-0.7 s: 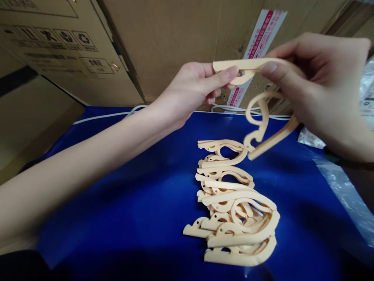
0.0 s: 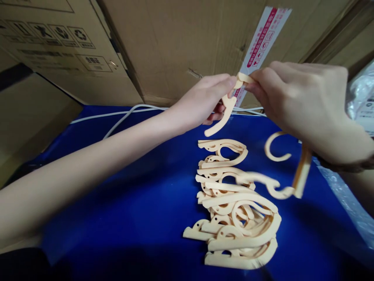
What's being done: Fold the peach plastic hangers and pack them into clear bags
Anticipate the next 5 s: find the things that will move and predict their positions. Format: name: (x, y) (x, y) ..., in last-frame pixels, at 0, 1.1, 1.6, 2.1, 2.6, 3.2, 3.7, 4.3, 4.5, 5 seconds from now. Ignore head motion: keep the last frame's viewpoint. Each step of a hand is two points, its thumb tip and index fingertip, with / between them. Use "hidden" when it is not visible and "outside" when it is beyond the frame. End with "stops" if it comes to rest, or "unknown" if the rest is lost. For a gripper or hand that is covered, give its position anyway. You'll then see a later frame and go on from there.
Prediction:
peach folding plastic hanger: (280, 137) (278, 61) (234, 90) (219, 94) (204, 85) (252, 65) (253, 73) (290, 95) (287, 80) (236, 94)
curved peach hanger arm: hidden hidden hidden hidden (244, 112) (256, 131) stops
left hand: (236, 77)/(233, 98) (252, 93)/(255, 115) (220, 107)/(218, 117) (219, 114)/(223, 114) (214, 98)/(218, 98) (247, 76)/(263, 84) (252, 70)/(247, 98) (225, 116)/(216, 114) (245, 95)/(241, 120) (232, 88)/(232, 107)

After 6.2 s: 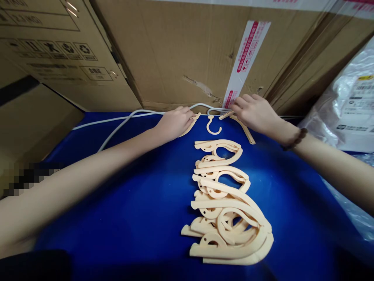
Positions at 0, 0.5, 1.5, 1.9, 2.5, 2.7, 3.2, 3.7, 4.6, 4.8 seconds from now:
peach folding plastic hanger: (229, 114) (254, 120) (244, 128) (249, 131) stops
peach folding plastic hanger: (220, 151) (220, 151) (220, 151) (220, 151) (221, 151) (221, 148) (227, 140) (255, 112) (300, 121) (232, 94)
left hand: (192, 119)/(194, 117) (198, 118)/(197, 116) (189, 122)/(183, 119) (208, 132)/(207, 128) (208, 152)/(209, 143) (205, 150)/(208, 144) (216, 124)/(218, 122) (232, 66)/(226, 89) (205, 109)/(198, 107) (225, 85)/(229, 116)
right hand: (234, 111)/(232, 112) (254, 124)/(252, 122) (238, 130)/(238, 119) (242, 132)/(244, 123) (241, 127)/(250, 118) (230, 131)/(230, 123) (223, 131)/(223, 128) (247, 81)/(252, 68) (288, 59)/(274, 55) (287, 66)/(312, 45)

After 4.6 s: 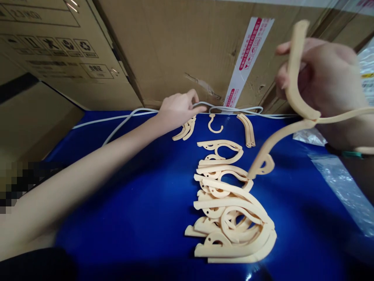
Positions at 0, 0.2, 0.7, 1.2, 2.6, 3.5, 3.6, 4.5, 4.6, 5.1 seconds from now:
peach folding plastic hanger: (304, 119) (236, 92) (228, 107) (205, 122) (191, 124) (190, 114) (189, 112) (236, 94) (238, 94) (231, 104)
left hand: (207, 107)/(200, 105) (229, 83)/(232, 114) (239, 118)/(242, 119) (204, 127)/(199, 121) (187, 134)/(183, 130) (188, 118)/(184, 114) (190, 116)/(183, 115) (227, 92)/(213, 114) (229, 95)/(212, 114) (225, 108)/(215, 122)
right hand: (292, 56)/(279, 52) (292, 63)/(317, 42) (251, 108)/(248, 105) (257, 116)/(263, 122) (200, 142)/(196, 131) (196, 152)/(191, 143) (196, 151)/(191, 141) (246, 94)/(238, 91) (251, 95)/(238, 90) (239, 114)/(237, 107)

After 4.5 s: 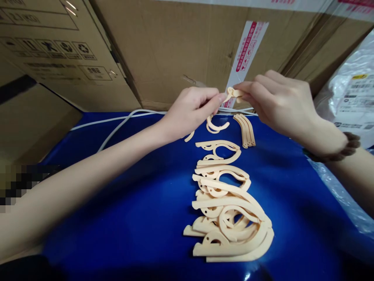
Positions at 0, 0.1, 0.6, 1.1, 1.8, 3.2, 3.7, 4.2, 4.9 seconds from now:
peach folding plastic hanger: (233, 94) (235, 95) (229, 105) (270, 128) (242, 87) (259, 113) (255, 128) hidden hidden
peach folding plastic hanger: (220, 152) (220, 152) (220, 152) (220, 152) (220, 152) (220, 152) (220, 152) (220, 152) (237, 121)
left hand: (224, 93)/(210, 114) (225, 95)/(209, 114) (222, 109)/(212, 123) (220, 111)/(219, 121) (228, 100)/(230, 107) (198, 117)/(192, 111) (195, 135)/(199, 124) (209, 155)/(207, 137) (216, 100)/(216, 102)
right hand: (242, 95)/(235, 91) (247, 95)/(235, 91) (236, 114)/(234, 107) (246, 97)/(239, 106) (255, 88)/(264, 82) (262, 117)/(260, 115) (260, 134)/(253, 134) (251, 135)/(239, 134) (228, 101)/(229, 101)

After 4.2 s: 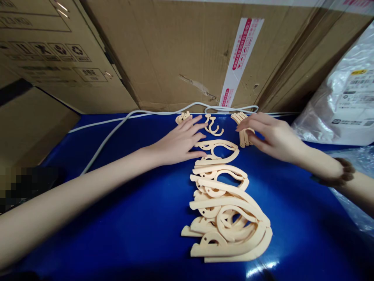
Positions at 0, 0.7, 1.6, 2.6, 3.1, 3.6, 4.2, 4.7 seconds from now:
peach folding plastic hanger: (219, 151) (233, 120) (299, 130) (218, 119) (218, 131) (218, 129) (221, 128) (210, 126)
left hand: (206, 154)/(205, 137) (212, 99)/(212, 101) (187, 110)/(182, 106) (221, 142)/(229, 133) (216, 141)/(219, 138) (220, 140)/(221, 135) (229, 131)/(216, 140) (214, 105)/(201, 118)
right hand: (248, 134)/(237, 133) (223, 100)/(225, 100) (267, 83)/(253, 88) (242, 119)/(238, 117) (255, 117)/(258, 120) (230, 122)/(249, 114) (232, 125)/(248, 122) (233, 125)/(250, 123)

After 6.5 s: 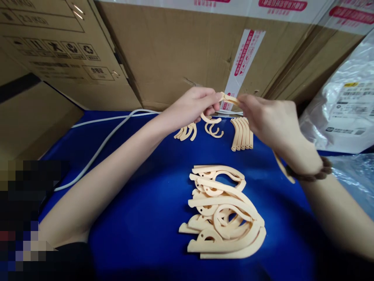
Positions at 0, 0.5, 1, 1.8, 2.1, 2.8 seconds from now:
peach folding plastic hanger: (231, 100) (254, 129) (260, 116) (228, 100) (227, 108) (274, 102)
left hand: (220, 95)/(216, 112) (217, 98)/(212, 114) (213, 121)/(199, 131) (220, 101)/(222, 111) (227, 95)/(222, 122) (192, 116)/(188, 120)
right hand: (243, 108)/(238, 103) (244, 100)/(233, 108) (254, 86)/(245, 95) (240, 106)/(239, 101) (237, 115)/(233, 113) (271, 90)/(269, 89)

